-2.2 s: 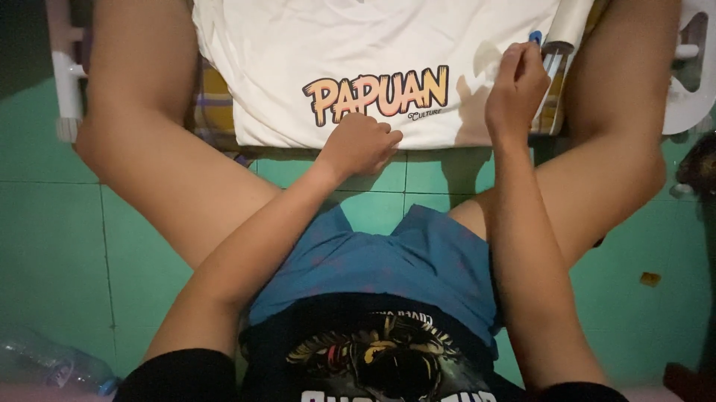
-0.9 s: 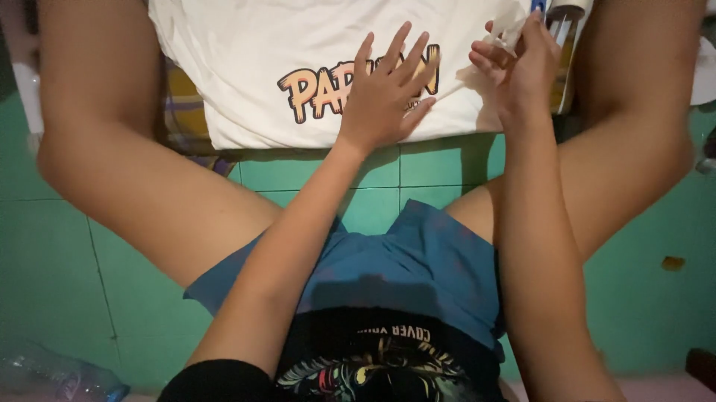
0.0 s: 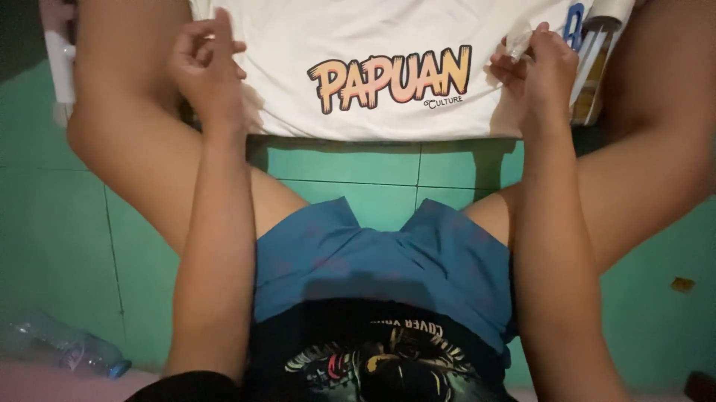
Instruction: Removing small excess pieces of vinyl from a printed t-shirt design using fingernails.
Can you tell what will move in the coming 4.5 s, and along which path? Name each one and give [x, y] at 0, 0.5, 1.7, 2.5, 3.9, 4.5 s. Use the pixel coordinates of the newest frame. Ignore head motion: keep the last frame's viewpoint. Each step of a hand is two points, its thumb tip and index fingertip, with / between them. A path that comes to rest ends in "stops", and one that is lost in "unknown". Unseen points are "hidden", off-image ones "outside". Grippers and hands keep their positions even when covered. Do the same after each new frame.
small piece of translucent tape: [518, 42] [504, 42] [493, 51] [492, 52] [419, 92] [471, 59]
left hand: [222, 19]/[222, 29] [210, 22]/[225, 64] [272, 71]/[199, 47] [261, 69]/[257, 50] [391, 117]/[382, 38] [394, 120]/[385, 40]
right hand: [543, 32]/[518, 38] [523, 36]/[504, 40] [513, 34]/[500, 51] [513, 35]/[499, 50] [417, 105]/[424, 104] [485, 70]/[481, 60]

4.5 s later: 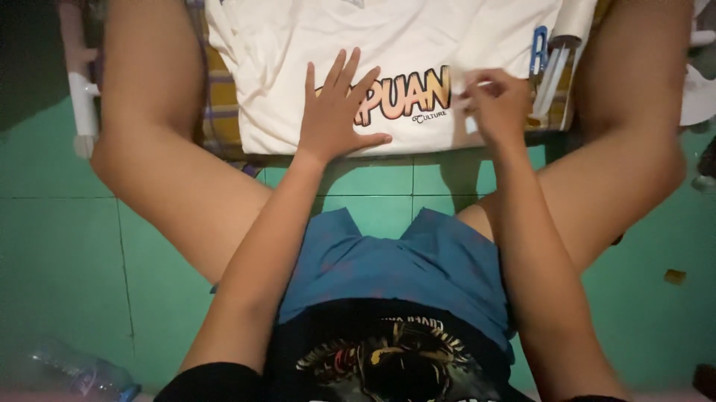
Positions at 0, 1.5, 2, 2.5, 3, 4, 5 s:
small piece of translucent tape: [458, 80] [488, 88] [531, 70] [497, 86] [553, 71] [540, 92] [427, 100]
left hand: [391, 138]/[379, 67] [400, 150]/[422, 85] [399, 147]/[423, 84] [399, 148]/[422, 83] [400, 148]/[422, 86] [422, 159]/[422, 83] [243, 12]/[230, 9]
right hand: [472, 89]/[467, 80] [483, 115]/[485, 106] [535, 85]/[536, 73] [497, 108]/[502, 111] [560, 88]/[567, 75] [558, 111]/[555, 100] [439, 117]/[436, 107]

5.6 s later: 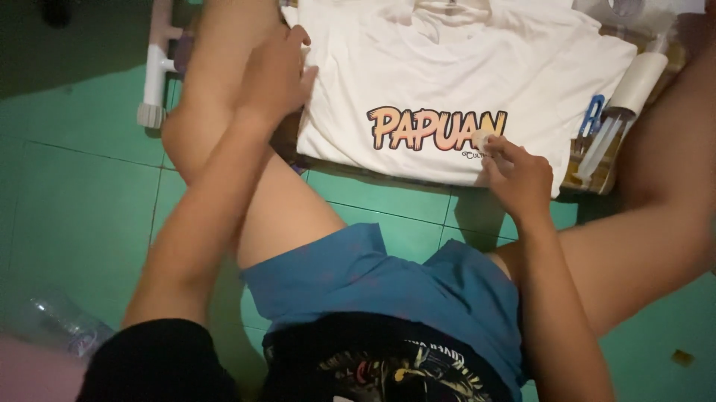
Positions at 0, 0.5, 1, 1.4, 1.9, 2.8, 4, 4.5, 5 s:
small piece of translucent tape: [481, 141] [483, 140] [480, 142] [481, 140] [482, 141] [565, 90] [382, 130] [400, 125] [441, 99]
left hand: [309, 71]/[305, 44] [311, 90]/[308, 68] [310, 144]/[310, 134] [294, 140]/[297, 142] [336, 141]/[310, 136] [327, 124]/[324, 83] [362, 144]/[371, 92] [358, 151]/[356, 75] [357, 154]/[355, 76]
right hand: [492, 162]/[491, 149] [494, 165]/[492, 146] [488, 163]/[486, 152] [490, 162]/[489, 150] [492, 163]/[491, 144] [565, 109]/[576, 99] [395, 150]/[386, 135] [410, 151]/[406, 132] [446, 116]/[446, 105]

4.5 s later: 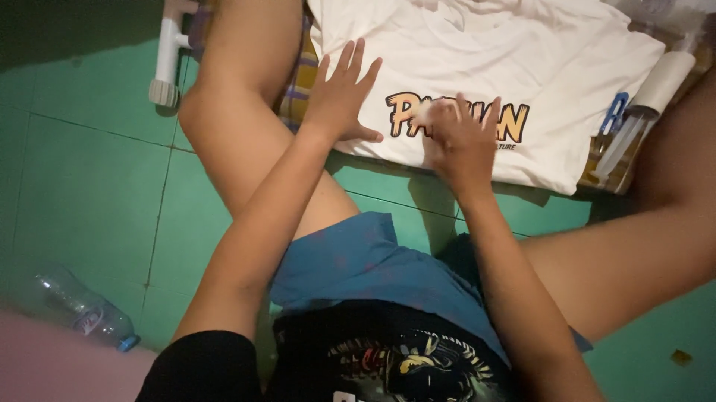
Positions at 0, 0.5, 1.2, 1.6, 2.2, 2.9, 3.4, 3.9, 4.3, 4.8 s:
small piece of translucent tape: [422, 113] [467, 87] [422, 92] [386, 134] [390, 145] [434, 154] [477, 151] [479, 150] [555, 130] [527, 147]
left hand: [375, 138]/[377, 59] [374, 141]/[376, 59] [373, 140]/[376, 58] [364, 138]/[377, 61] [363, 135]/[378, 61] [362, 135]/[376, 61] [360, 137]/[377, 62] [391, 140]/[393, 130] [415, 152]/[409, 158] [407, 157]/[410, 160]
right hand: [430, 140]/[427, 120] [471, 105]/[471, 93] [430, 112]/[424, 95] [401, 151]/[390, 135] [415, 170]/[395, 147] [454, 182]/[440, 153] [486, 185]/[478, 154] [494, 157]/[490, 155] [553, 146]/[557, 137] [514, 173]/[527, 167]

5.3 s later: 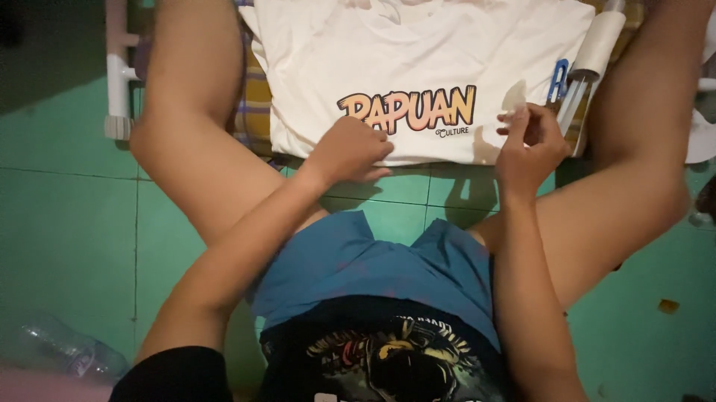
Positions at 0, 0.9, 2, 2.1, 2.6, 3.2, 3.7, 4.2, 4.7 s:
small piece of translucent tape: [515, 98] [423, 136] [410, 39] [408, 40] [427, 33] [407, 6] [397, 8] outside outside
left hand: [387, 167]/[377, 156] [406, 155]/[404, 145] [368, 131]/[352, 67] [369, 130]/[352, 66] [367, 133]/[352, 68] stops
right hand: [524, 110]/[513, 108] [432, 135]/[444, 134] [408, 51]/[409, 48] [411, 50]/[409, 43] [434, 37]/[432, 40] [391, 36]/[409, 4] [392, 29]/[399, 10] [425, 8]/outside outside

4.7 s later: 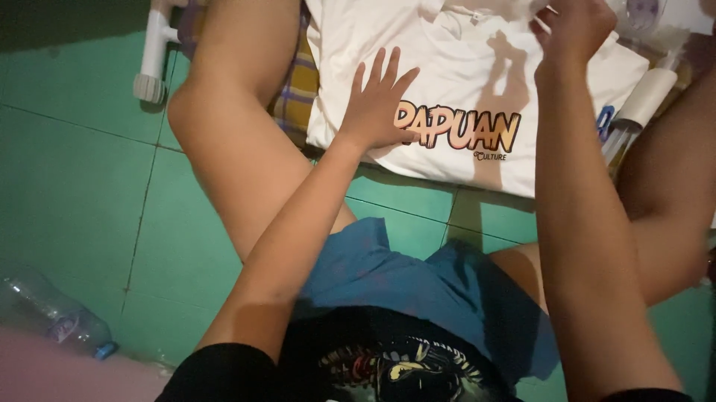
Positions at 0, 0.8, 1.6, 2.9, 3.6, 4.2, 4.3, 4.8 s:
small piece of translucent tape: [538, 9] [478, 21] [404, 24] [361, 37] [351, 73] [334, 111] [336, 113] [352, 113]
left hand: [413, 141]/[415, 69] [412, 139]/[413, 68] [381, 57]/outside [352, 122]/[332, 40] [348, 136]/[334, 44] [329, 89]/[333, 42] [332, 88]/[337, 49] [327, 78]/[333, 49]
right hand: outside [483, 32]/[488, 12] [413, 40]/[406, 34] [372, 54]/[366, 41] [356, 91]/[356, 80] [346, 133]/[338, 109] [349, 135]/[339, 108] [353, 123]/[358, 121]

